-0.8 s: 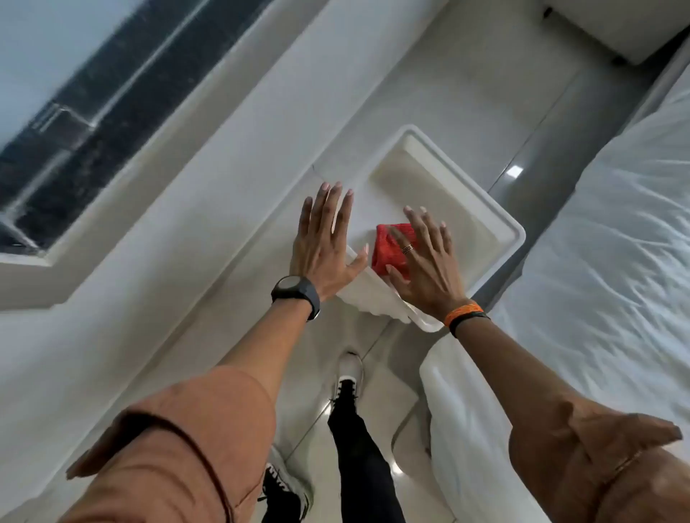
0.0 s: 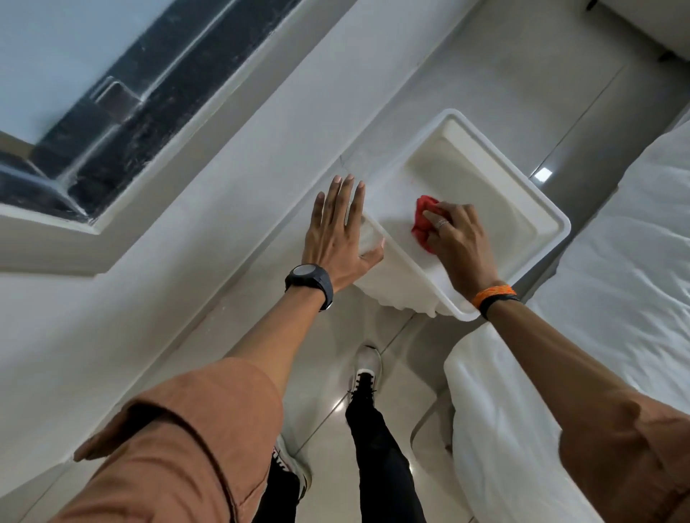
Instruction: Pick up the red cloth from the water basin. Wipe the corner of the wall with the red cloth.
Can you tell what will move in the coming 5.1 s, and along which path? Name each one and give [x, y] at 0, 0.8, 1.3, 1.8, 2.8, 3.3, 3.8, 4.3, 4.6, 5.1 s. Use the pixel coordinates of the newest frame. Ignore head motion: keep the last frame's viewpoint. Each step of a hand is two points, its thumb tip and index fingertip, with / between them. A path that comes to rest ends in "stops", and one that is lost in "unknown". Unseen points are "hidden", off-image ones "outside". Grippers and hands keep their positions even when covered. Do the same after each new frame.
red cloth: [427, 223] [203, 378] [217, 319] [217, 315] [223, 310] [197, 340] [212, 321] [186, 350] [218, 313] [186, 348]
left hand: [379, 242]/[355, 187] [160, 389]/[143, 354] [186, 350]/[178, 323] [188, 340]/[186, 317] [167, 340]/[187, 321] [168, 343]/[187, 322] [169, 341]/[187, 323] [167, 348]/[184, 322] [169, 341]/[187, 322] [171, 340]/[190, 321]
right hand: [431, 225]/[436, 211] [204, 366]/[211, 360] [212, 317]/[217, 309] [209, 327]/[213, 313] [217, 320]/[221, 307] [192, 351]/[194, 340] [208, 331]/[209, 319] [184, 357]/[182, 347] [211, 318]/[215, 311] [182, 358]/[182, 346]

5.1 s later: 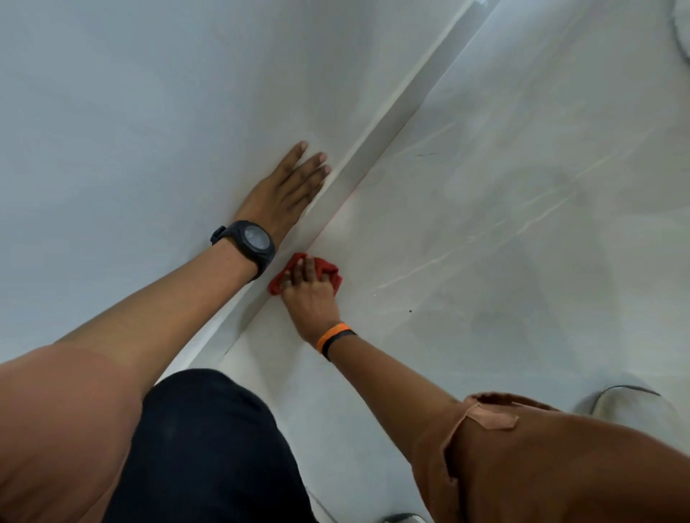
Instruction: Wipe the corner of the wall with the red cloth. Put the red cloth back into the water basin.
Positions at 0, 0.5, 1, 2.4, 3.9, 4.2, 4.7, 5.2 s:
red cloth: [305, 273] [370, 189] [308, 265] [310, 244] [287, 297] [302, 303] outside hidden
left hand: [286, 226]/[328, 173] [291, 219]/[330, 177] [287, 227]/[327, 176] [286, 222]/[328, 171] [286, 225]/[328, 169] [290, 231]/[332, 174] [415, 129]/outside unknown
right hand: [299, 293]/[297, 270] [355, 212]/[357, 198] [299, 274]/[297, 271] [311, 238]/[322, 224] [298, 322]/[294, 316] [281, 295]/[301, 295] outside unknown

